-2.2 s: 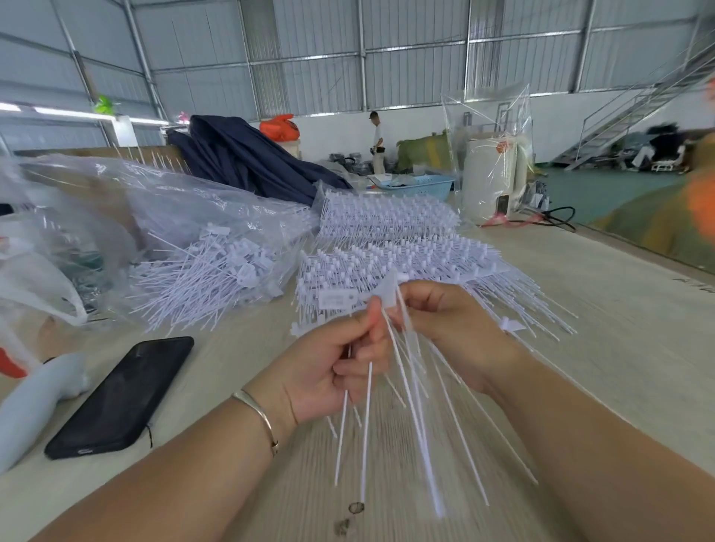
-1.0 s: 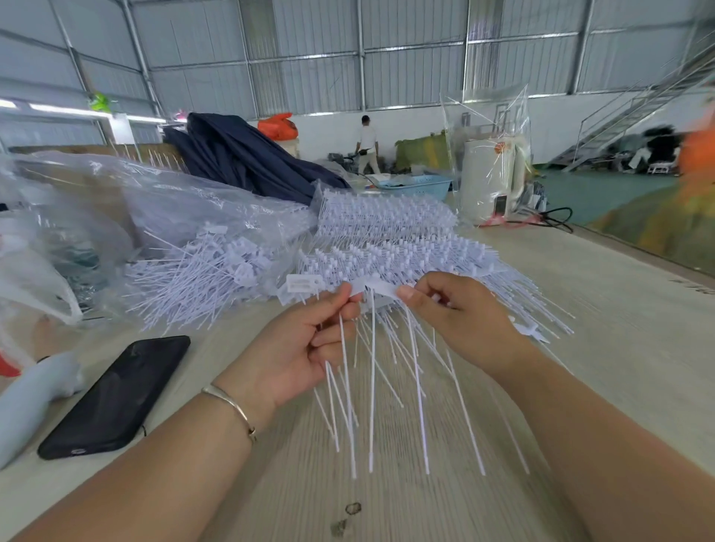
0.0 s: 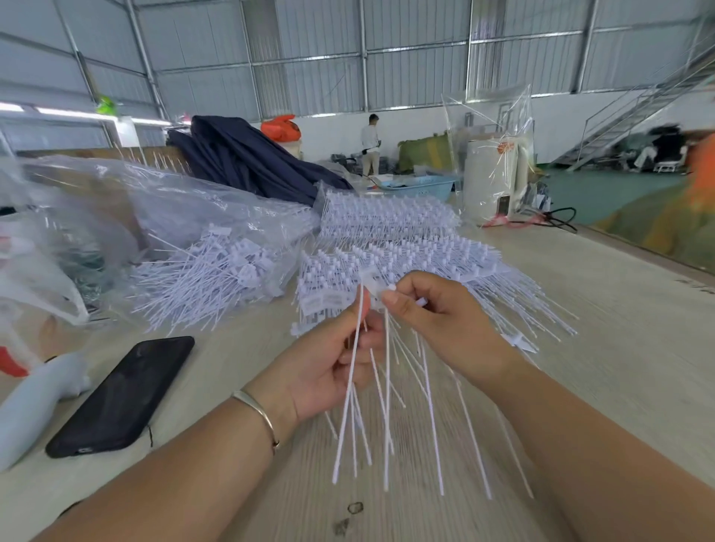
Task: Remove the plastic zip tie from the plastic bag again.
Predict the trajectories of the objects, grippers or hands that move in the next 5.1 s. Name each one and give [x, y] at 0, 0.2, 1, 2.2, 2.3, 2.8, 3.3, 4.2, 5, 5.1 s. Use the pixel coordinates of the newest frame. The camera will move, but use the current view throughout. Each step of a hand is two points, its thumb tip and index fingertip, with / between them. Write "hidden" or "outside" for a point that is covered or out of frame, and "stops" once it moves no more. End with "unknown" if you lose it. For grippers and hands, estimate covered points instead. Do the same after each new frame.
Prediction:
bunch of white zip ties: [344, 352] [333, 347] [321, 335] [341, 347] [345, 349] [333, 335] [324, 331] [329, 341] [334, 333] [334, 331]
left hand: [372, 289]/[380, 323] [361, 296]/[386, 318] [360, 301]/[356, 313] [377, 299]/[370, 322] [383, 302]/[374, 325] [343, 281]/[357, 315] [371, 305]/[343, 309] [364, 301]/[348, 316] [362, 299]/[352, 305] [381, 316]/[356, 306]
right hand: [382, 291]/[401, 313] [403, 292]/[399, 296] [402, 294]/[399, 288] [388, 307]/[388, 316] [387, 307]/[386, 315] [399, 290]/[410, 299] [411, 295]/[414, 305] [390, 293]/[400, 317] [425, 294]/[415, 288] [422, 295]/[411, 290]

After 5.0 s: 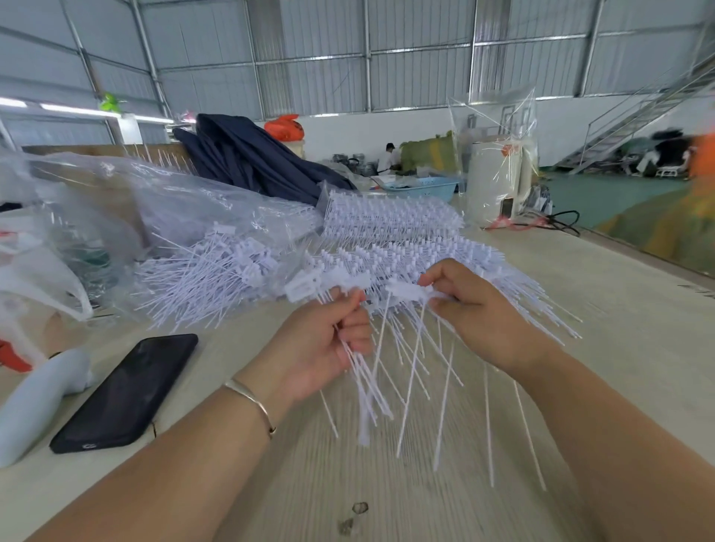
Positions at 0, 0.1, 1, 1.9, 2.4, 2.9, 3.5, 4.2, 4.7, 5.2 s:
strip of white zip ties: [427, 330] [425, 331] [412, 342] [410, 331] [404, 333] [397, 332] [384, 333] [408, 345] [408, 335] [403, 326]
bunch of white zip ties: [340, 333] [340, 331] [352, 337] [335, 337] [331, 325] [336, 331] [347, 343] [332, 335] [336, 324] [334, 304]
left hand: [368, 299]/[357, 305] [387, 316]/[362, 306] [384, 302]/[385, 314] [369, 299]/[368, 304] [339, 289]/[340, 297] [378, 307]/[368, 303] [389, 313]/[382, 324] [366, 317]/[350, 328] [366, 296]/[342, 311] [355, 273]/[355, 285]
right hand: [431, 295]/[421, 289] [428, 296]/[417, 291] [390, 306]/[384, 307] [413, 296]/[412, 302] [408, 301]/[408, 303] [412, 298]/[406, 297] [389, 314]/[377, 309] [401, 326]/[412, 336] [422, 318]/[424, 319] [416, 313]/[404, 311]

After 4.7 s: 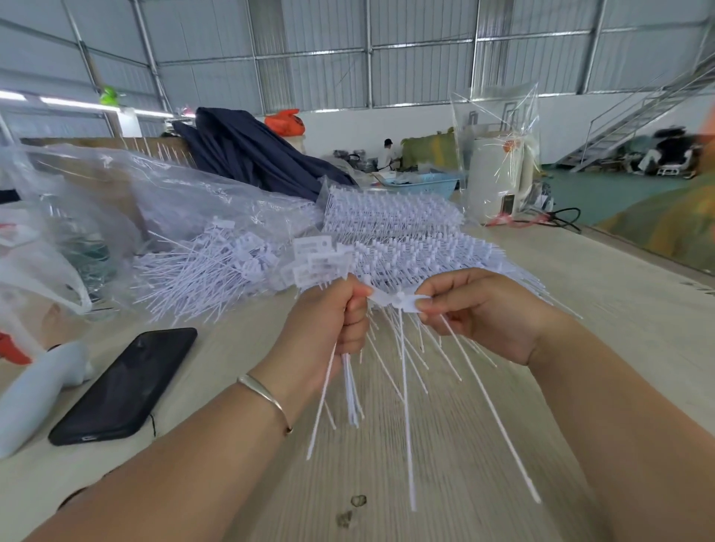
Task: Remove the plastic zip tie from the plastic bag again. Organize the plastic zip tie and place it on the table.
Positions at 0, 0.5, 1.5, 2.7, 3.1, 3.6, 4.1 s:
bunch of white zip ties: [335, 318] [334, 298] [347, 327] [355, 316] [323, 272] [207, 250] hidden
left hand: [366, 291]/[342, 305] [355, 268]/[355, 279] [386, 296]/[389, 309] [388, 302]/[377, 319] [346, 259]/[356, 285] [170, 258]/[176, 264] [186, 249]/[169, 240]
right hand: [422, 313]/[424, 314] [416, 309]/[404, 306] [409, 301]/[407, 294] [401, 298]/[407, 299] [415, 283]/[409, 311] [393, 310]/[392, 326] [376, 332]/[369, 309]

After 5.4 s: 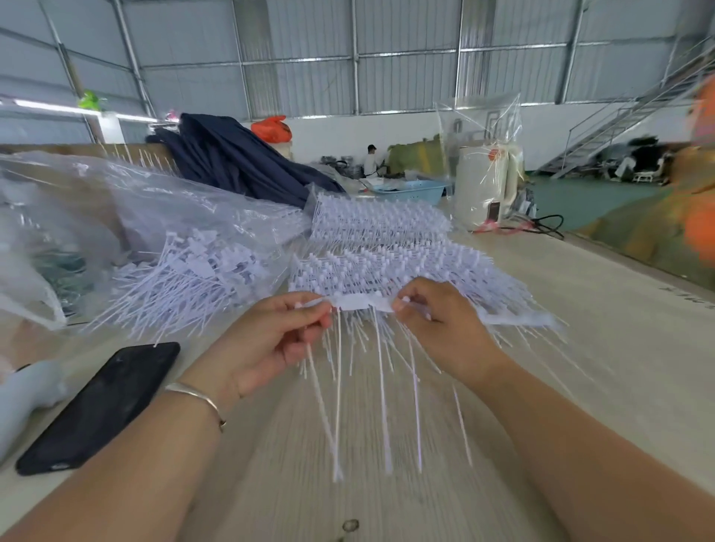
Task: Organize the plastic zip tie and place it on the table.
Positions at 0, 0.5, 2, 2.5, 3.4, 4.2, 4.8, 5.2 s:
strip of white zip ties: [413, 339] [419, 339] [449, 384] [447, 379] [422, 364] [430, 375] [419, 351] [409, 357]
bunch of white zip ties: hidden hidden hidden [314, 372] [317, 350] [333, 363] [328, 345] [341, 352]
left hand: [328, 312]/[334, 310] [338, 292]/[328, 299] [354, 343]/[355, 353] [363, 307]/[338, 321] [356, 301]/[355, 317] [351, 294]/[366, 318] [353, 308]/[354, 320] [377, 317]/[375, 327]
right hand: [394, 297]/[400, 310] [392, 300]/[397, 312] [384, 355]/[389, 363] [384, 326]/[370, 317] [380, 313]/[383, 327] [390, 330]/[379, 323] [387, 309]/[396, 329] [376, 318]/[370, 327]

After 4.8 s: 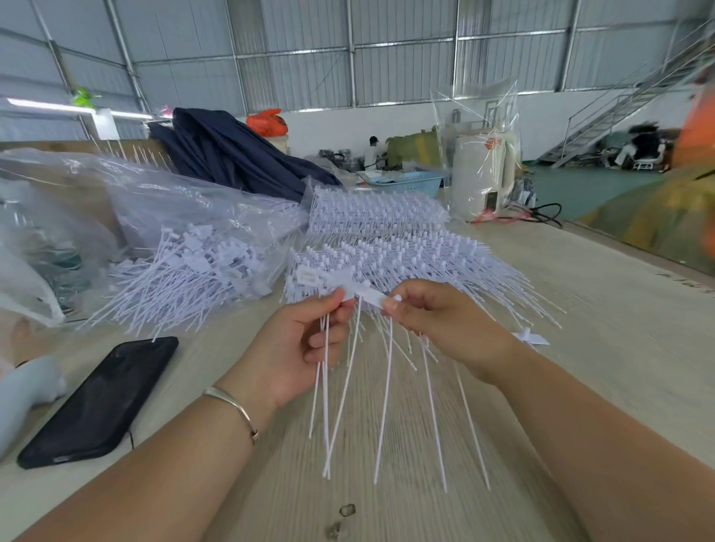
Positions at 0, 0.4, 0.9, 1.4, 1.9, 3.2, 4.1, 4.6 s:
bunch of white zip ties: [324, 335] [335, 341] [311, 331] [299, 328] [311, 340] [318, 340] [325, 349] [312, 347]
left hand: [348, 298]/[349, 310] [370, 306]/[370, 316] [349, 298]/[356, 311] [337, 308]/[311, 307] [374, 299]/[355, 310] [376, 312]/[356, 321] [370, 295]/[369, 314] [360, 324]/[327, 327]
right hand: [382, 299]/[391, 318] [371, 308]/[365, 316] [392, 306]/[389, 301] [406, 303]/[398, 298] [389, 307]/[379, 302] [393, 309]/[384, 302] [375, 297]/[378, 317] [382, 314]/[391, 329]

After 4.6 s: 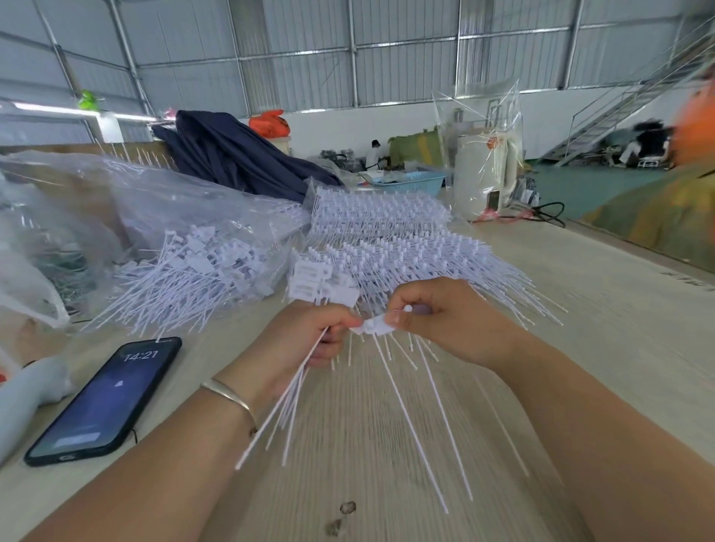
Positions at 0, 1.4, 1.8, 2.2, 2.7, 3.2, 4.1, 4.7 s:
strip of white zip ties: [411, 352] [401, 348] [393, 342] [417, 350] [415, 331] [438, 324] [404, 330] [402, 336]
bunch of white zip ties: [313, 346] [328, 353] [328, 351] [328, 333] [332, 337] [316, 330] [330, 330] [322, 332]
left hand: [360, 323]/[328, 326] [375, 310]/[359, 327] [376, 297]/[367, 324] [373, 325]/[360, 338] [386, 311]/[364, 324] [337, 289]/[336, 303] [372, 298]/[373, 307] [366, 301]/[365, 313]
right hand: [382, 314]/[391, 328] [373, 314]/[371, 320] [369, 306]/[370, 322] [393, 304]/[402, 312] [398, 303]/[399, 310] [416, 287]/[414, 295] [395, 292]/[395, 297] [384, 304]/[390, 312]

